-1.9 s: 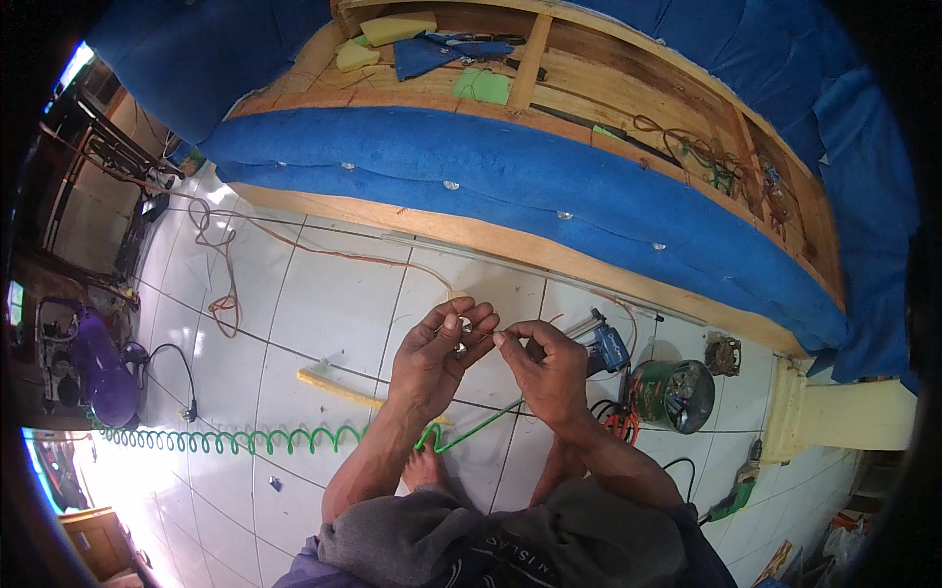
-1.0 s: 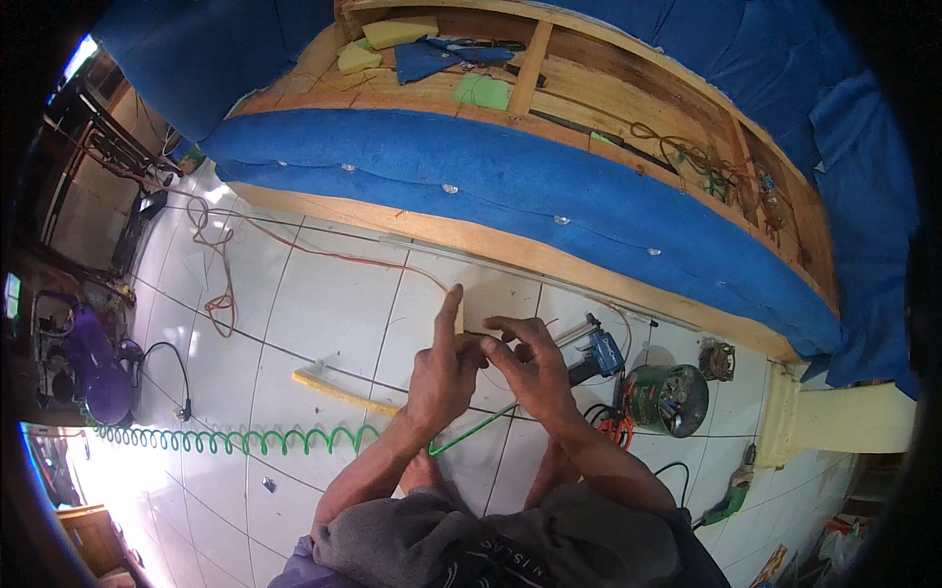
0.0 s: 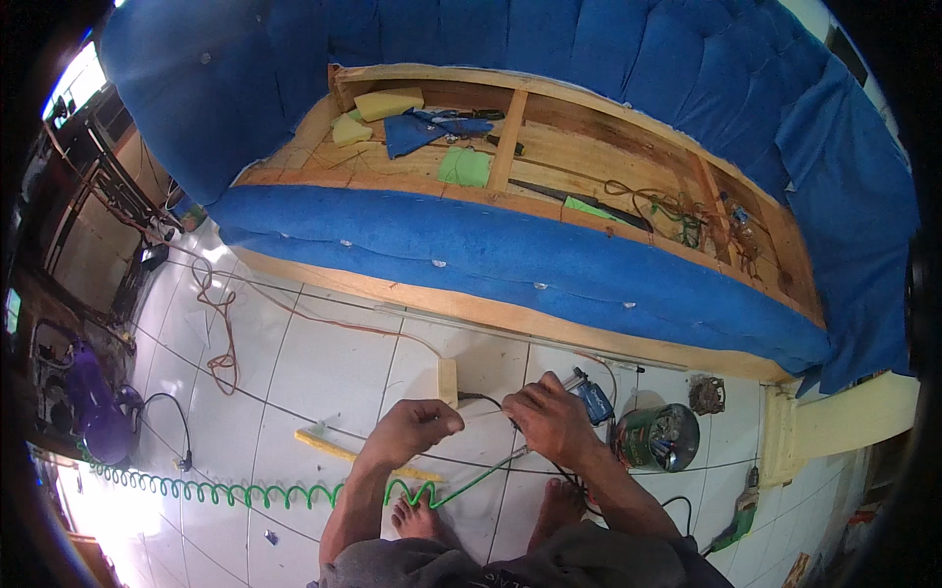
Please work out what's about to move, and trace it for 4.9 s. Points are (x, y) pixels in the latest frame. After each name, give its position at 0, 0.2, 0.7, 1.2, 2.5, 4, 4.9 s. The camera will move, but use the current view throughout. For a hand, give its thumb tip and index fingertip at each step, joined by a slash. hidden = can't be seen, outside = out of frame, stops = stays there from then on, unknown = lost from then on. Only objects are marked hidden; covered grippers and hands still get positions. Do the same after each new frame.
thin orange string: (483, 415) (483, 407) (501, 396) (511, 404) (497, 412) (495, 406) (450, 365)
left hand: (456, 418)/(459, 417) (473, 404)/(481, 402) (492, 408)/(497, 397) (507, 409)/(505, 409) (487, 415)/(471, 404) (487, 403)/(494, 408) (380, 372)/(377, 374)
right hand: (514, 419)/(507, 410) (498, 427)/(492, 418) (502, 407)/(506, 405) (521, 407)/(528, 393) (511, 400)/(511, 388) (503, 414)/(507, 407) (581, 442)/(575, 438)

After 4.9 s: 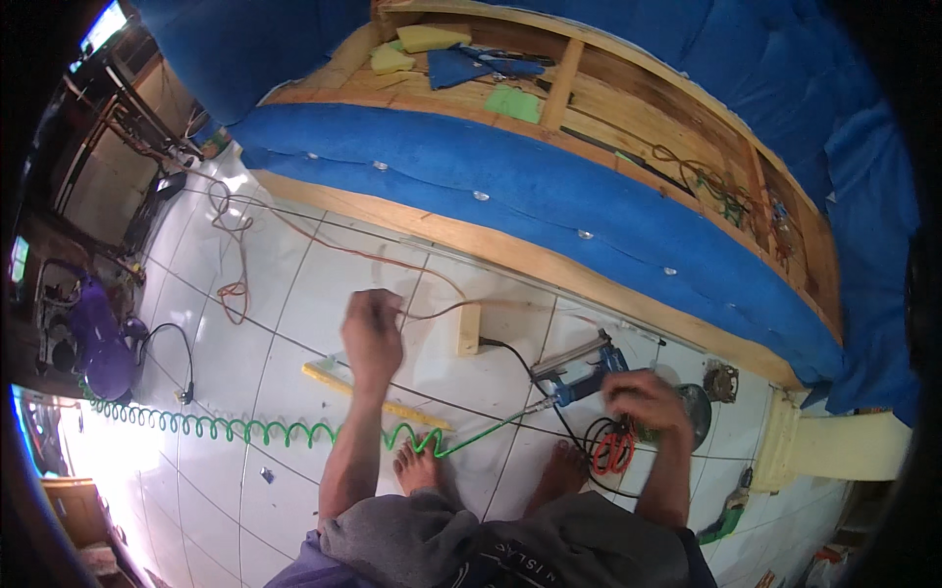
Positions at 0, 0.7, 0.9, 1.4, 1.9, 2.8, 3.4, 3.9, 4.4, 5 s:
thin orange string: (478, 301) (475, 352) (472, 335) (445, 362) (467, 374) (514, 345) (487, 363) (539, 336) (529, 342) (529, 340)
left hand: (402, 301)/(399, 303) (462, 315)/(458, 317) (457, 307)/(460, 315) (359, 272)/(365, 281) (438, 308)/(435, 313) (483, 345)/(486, 340) (417, 352)/(422, 333) (464, 348)/(471, 349) (520, 336)/(515, 326) (216, 294)/(225, 288)
right hand: (602, 402)/(596, 397) (511, 346)/(499, 342) (535, 358)/(514, 363) (606, 364)/(591, 383) (599, 333)/(633, 293) (523, 373)/(523, 366) (728, 299)/(734, 284) (604, 376)/(603, 371) (543, 351)/(541, 350) (732, 379)/(738, 366)

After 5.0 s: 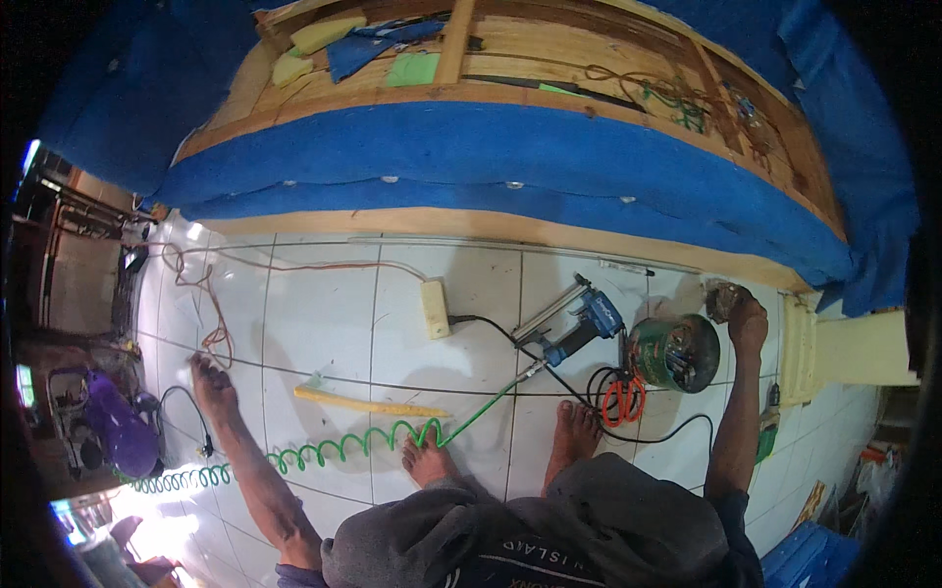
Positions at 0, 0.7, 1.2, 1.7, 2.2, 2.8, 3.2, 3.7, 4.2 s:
crystal upholstery button: hidden hidden (447, 313) (448, 315) (448, 317) (475, 329) hidden hidden hidden
thin orange string: (495, 316) (482, 319) (482, 321) (481, 324) (477, 324) (481, 333) (488, 319) (495, 342) (484, 345)
left hand: (199, 353)/(205, 344) (444, 307)/(460, 288) (444, 317)/(442, 295) (455, 326)/(445, 303) (456, 327)/(444, 303) (476, 340)/(432, 281) (467, 334)/(467, 309) (474, 356)/(475, 347) (462, 339)/(473, 344)
right hand: (735, 302)/(739, 287) (501, 321)/(507, 311) (501, 328)/(507, 317) (501, 328)/(509, 318) (495, 336)/(503, 323) (476, 341)/(480, 320) (504, 328)/(503, 315) (516, 348)/(512, 337) (502, 358)/(499, 346)

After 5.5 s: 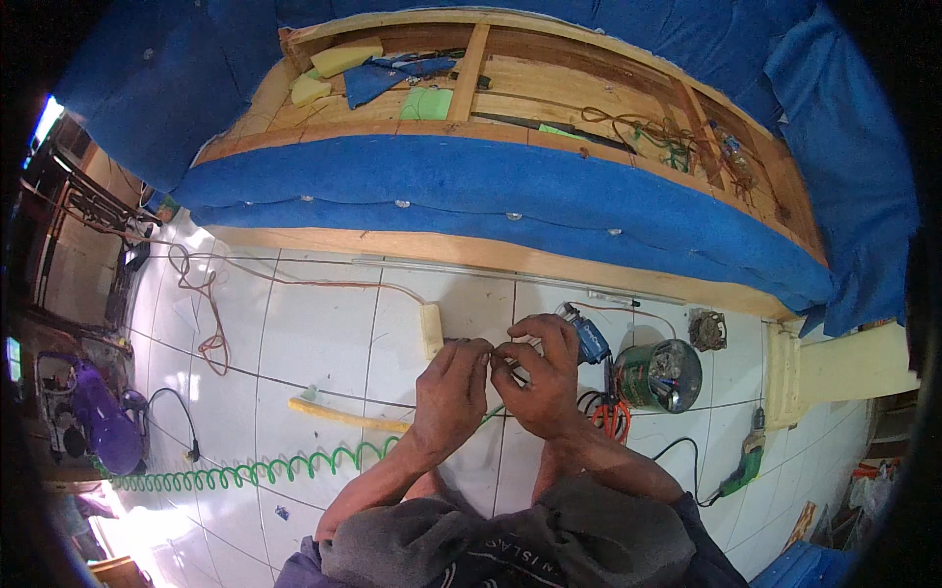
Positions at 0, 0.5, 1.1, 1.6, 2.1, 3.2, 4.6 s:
thin orange string: (492, 353) (483, 357) (465, 349) (462, 346) hidden hidden (528, 340)
left hand: (484, 359)/(481, 345) (474, 351)/(484, 355) (416, 342)/(422, 332) (447, 348)/(445, 347) (447, 356)/(438, 325) (505, 391)/(503, 381) (514, 350)/(514, 351)
right hand: (503, 363)/(505, 355) (494, 369)/(495, 358) (544, 388)/(531, 393) (477, 368)/(474, 341) (622, 178)/(644, 172) (636, 143)/(648, 126) (553, 333)/(545, 326)

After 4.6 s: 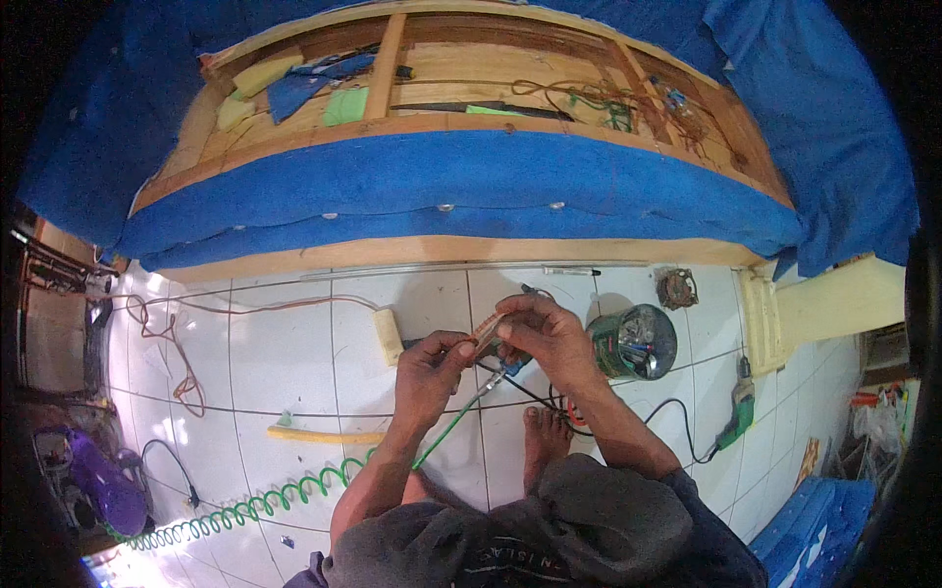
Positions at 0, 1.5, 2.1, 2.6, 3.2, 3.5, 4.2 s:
green tin can of hardware: (634, 343) (634, 343) (634, 343) (634, 343) (634, 343) (634, 343) (676, 345)
left hand: (470, 345)/(471, 345) (475, 353)/(474, 345) (328, 346)/(332, 344) (228, 392)/(224, 393) (256, 390)/(250, 388) (203, 393)/(198, 397) (280, 367)/(280, 366)
right hand: (506, 322)/(498, 315) (492, 326)/(487, 327) (653, 268)/(646, 268) (640, 329)/(645, 326) (630, 337)/(631, 330) (705, 331)/(704, 321) (680, 378)/(670, 382)

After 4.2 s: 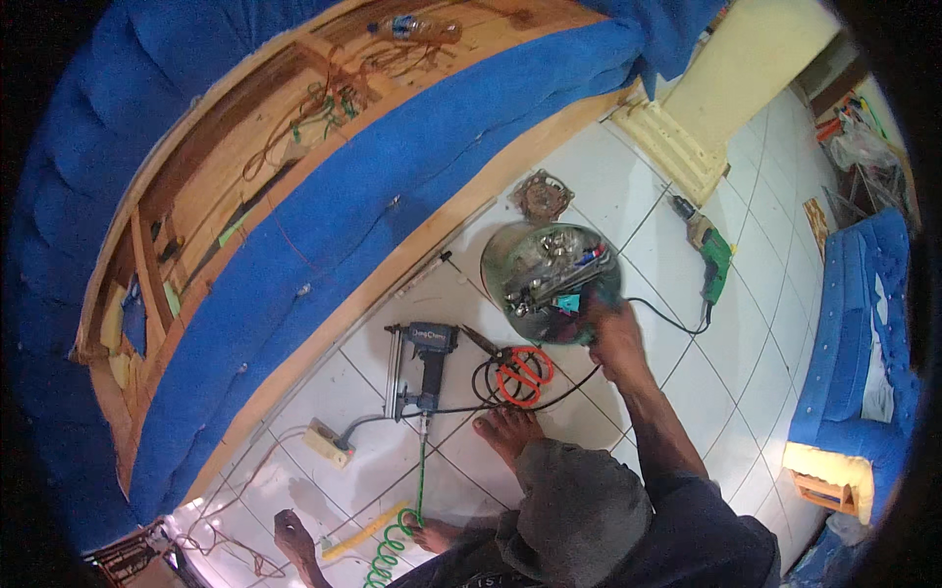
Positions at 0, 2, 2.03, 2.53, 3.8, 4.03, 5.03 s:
green tin can of hardware: (556, 282) (538, 302) stops
left hand: (288, 514)/(288, 512) (361, 499)/(355, 487) (363, 497)/(357, 485) (367, 484)/(362, 470) (400, 480)/(396, 467) (397, 465)/(402, 455) (398, 466)/(406, 460)
right hand: (593, 303)/(587, 312) (518, 306)/(520, 300) (517, 306)/(519, 299) (529, 291)/(538, 292) (525, 291)/(527, 288) (524, 284)/(526, 276) (533, 290)/(534, 285)

